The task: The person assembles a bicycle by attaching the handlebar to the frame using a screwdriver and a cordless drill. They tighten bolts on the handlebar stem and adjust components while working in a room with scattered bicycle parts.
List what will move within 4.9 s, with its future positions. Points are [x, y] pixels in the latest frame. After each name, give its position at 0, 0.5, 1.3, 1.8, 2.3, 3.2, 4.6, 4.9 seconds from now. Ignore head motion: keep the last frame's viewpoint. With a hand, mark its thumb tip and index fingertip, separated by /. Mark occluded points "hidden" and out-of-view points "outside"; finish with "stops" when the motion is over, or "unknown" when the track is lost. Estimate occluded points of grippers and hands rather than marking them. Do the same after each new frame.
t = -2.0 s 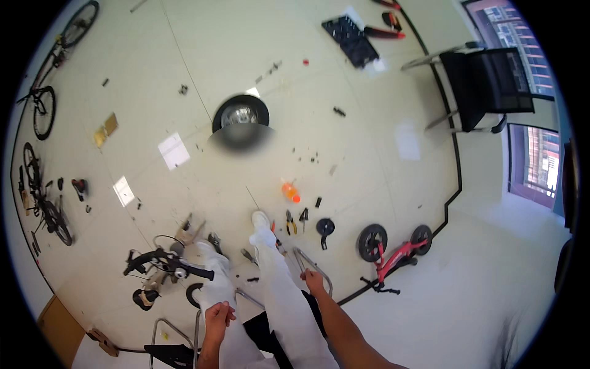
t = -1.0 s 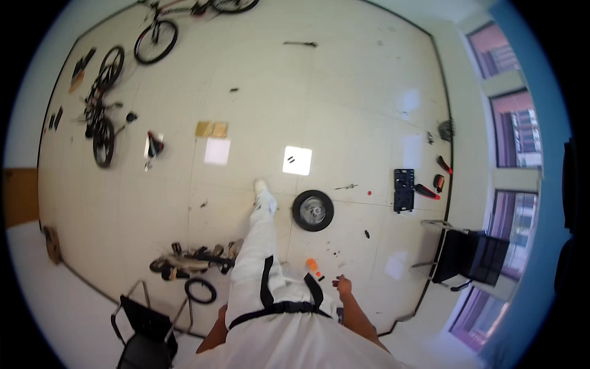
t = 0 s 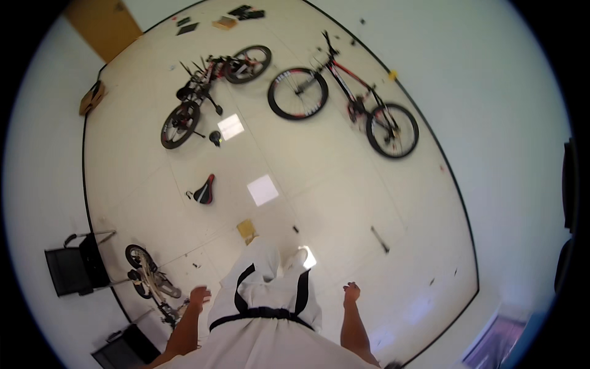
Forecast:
black electric screwdriver with red trigger: hidden hidden hidden hidden hidden outside [255, 4] [256, 4]
left hand: [206, 287]/[208, 286] [220, 201]/[224, 203] [216, 122]/[217, 124] [245, 68]/[245, 71] [249, 27]/[249, 28] [271, 2]/[270, 4] [260, 12]/[258, 11] [261, 9]/[260, 10]
right hand: [353, 282]/[348, 284] [354, 206]/[344, 219] [343, 94]/[337, 101] [327, 34]/[324, 38] [335, 25]/[335, 28] outside [259, 8]/[257, 8] [258, 7]/[256, 6]

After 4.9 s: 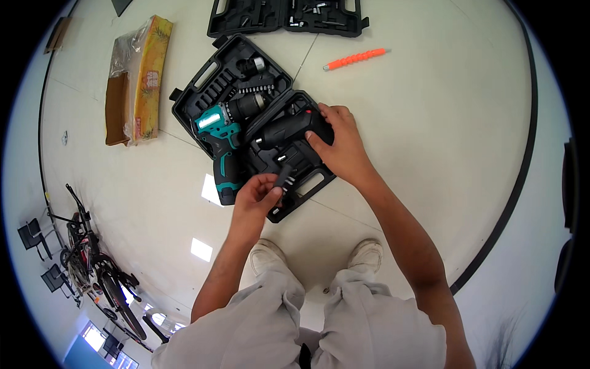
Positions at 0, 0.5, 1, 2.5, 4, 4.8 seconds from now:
black electric screwdriver with red trigger: [300, 127] [299, 129] [299, 129] [277, 133] hidden hidden
black bit holder strip: [285, 176] [258, 179] [257, 177] hidden hidden hidden
left hand: [280, 190]/[279, 180] [265, 195]/[268, 176] [262, 187]/[263, 177] [262, 173]/[273, 173] outside outside
right hand: [314, 133]/[323, 110] [280, 197]/[280, 187] [283, 182]/[286, 177] [298, 145]/[292, 123] unknown

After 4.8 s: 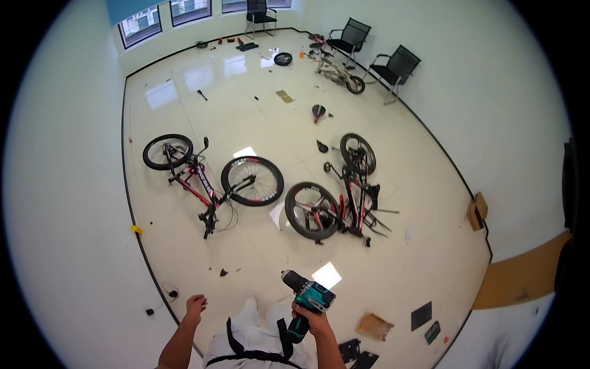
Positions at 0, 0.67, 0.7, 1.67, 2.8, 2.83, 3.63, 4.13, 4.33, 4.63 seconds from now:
teal cordless drill: [309, 299] [326, 92] [326, 88] [332, 50] [336, 42] [335, 43] [338, 50] stops
left hand: [204, 298]/[204, 296] [196, 240]/[198, 240] [196, 241]/[198, 242] [276, 68]/[274, 70] [322, 47]/[321, 48] [323, 48]/[322, 49] [324, 52]/[324, 52] [325, 50]/[324, 49] [322, 46]/[321, 46] [317, 41]/[316, 42]
right hand: [296, 308]/[297, 303] [319, 104]/[312, 102] [318, 100]/[312, 98] [326, 55]/[325, 56] [332, 42]/[333, 43] [331, 42]/[332, 44] [334, 48]/[334, 51] stops

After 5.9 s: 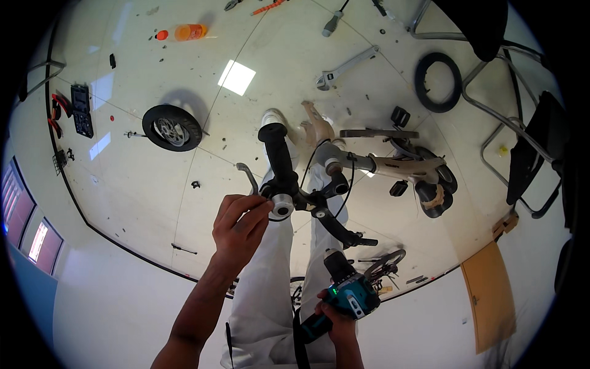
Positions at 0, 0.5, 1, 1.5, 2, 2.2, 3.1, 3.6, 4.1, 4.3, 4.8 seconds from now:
teal cordless drill: [347, 295] [344, 294] [347, 295] [257, 308] [249, 271] [257, 267] [262, 263] [267, 262] [264, 262] [264, 262] [258, 267]
small metal screwdriver bit: [271, 202] [277, 196] [263, 200] hidden hidden hidden hidden hidden hidden hidden [282, 229]
left hand: [265, 211]/[269, 205] [267, 203]/[271, 198] [257, 202]/[256, 195] [235, 262]/[271, 266] [230, 231]/[259, 239] [244, 223]/[275, 226] [250, 223]/[283, 220] [252, 219]/[277, 216] [250, 219]/[271, 218] [250, 221]/[273, 219] [243, 224]/[275, 226]
right hand: [323, 308]/[333, 284] [319, 308]/[328, 281] [321, 303]/[326, 290] [276, 322]/[277, 288] [322, 202]/[312, 207] [312, 186]/[297, 208] [291, 217]/[294, 192] [289, 219]/[293, 202] [285, 219]/[274, 198] [283, 217]/[266, 201] [287, 232]/[273, 215]

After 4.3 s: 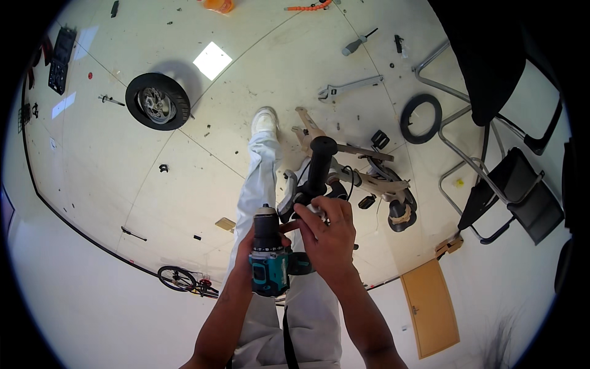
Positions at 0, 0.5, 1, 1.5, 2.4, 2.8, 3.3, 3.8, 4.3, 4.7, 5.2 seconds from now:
teal cordless drill: [270, 264] [264, 269] [258, 297] [260, 310] [269, 310] [261, 284] [279, 281] [300, 253] [301, 254] [294, 252] [293, 252]
small metal screwdriver bit: hidden [317, 236] hidden hidden [305, 251] [346, 212] [356, 253] [362, 227] [357, 239] [324, 243] [325, 239]
small beige bicycle with black handlebar: [352, 176] [351, 178] [351, 178] [351, 178] [351, 178] [351, 178] [351, 182] [352, 169] [351, 186] [351, 193] [351, 193]
left hand: [255, 221]/[281, 223] [249, 225]/[283, 229] [261, 266]/[276, 262] [268, 280]/[283, 283] [267, 262]/[301, 270] [238, 247]/[276, 245] [263, 259]/[289, 253] [292, 236]/[312, 231] [295, 241]/[312, 233] [289, 239]/[311, 229] [288, 239]/[312, 231]
right hand: [305, 223]/[298, 208] [317, 238]/[314, 223] [283, 273]/[282, 261] [286, 293]/[286, 278] [308, 255]/[310, 250] [349, 223]/[348, 214] [359, 257]/[362, 251] [360, 229]/[365, 223] [356, 242]/[361, 240] [325, 249]/[331, 249] [327, 244]/[329, 246]

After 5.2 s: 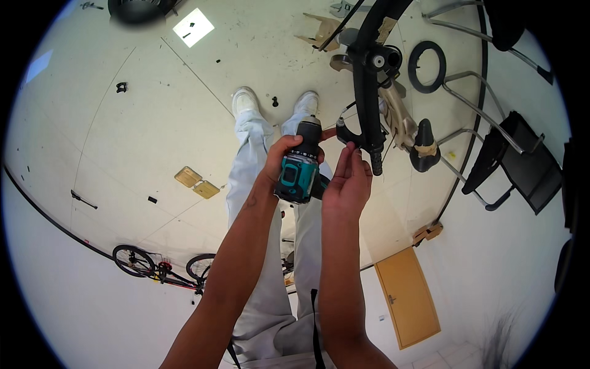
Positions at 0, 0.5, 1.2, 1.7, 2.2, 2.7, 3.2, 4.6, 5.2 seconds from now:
teal cordless drill: [301, 170] [300, 169] [302, 167] [304, 168] [306, 168] [307, 167] [306, 166] [280, 241] [352, 207]
left hand: [298, 137]/[332, 136] [299, 135]/[331, 135] [300, 133]/[329, 132] [302, 136]/[330, 134] [304, 135]/[330, 133] [304, 136]/[331, 136] [305, 135]/[329, 134] [256, 224]/[280, 207] [330, 180]/[323, 159]
right hand: [360, 152]/[361, 159] [357, 161]/[355, 152] [352, 159]/[350, 160] [355, 158]/[349, 154] [357, 160]/[353, 157] [359, 157]/[352, 153] [356, 155]/[348, 152] [353, 155]/[337, 147] [329, 233]/[330, 219]

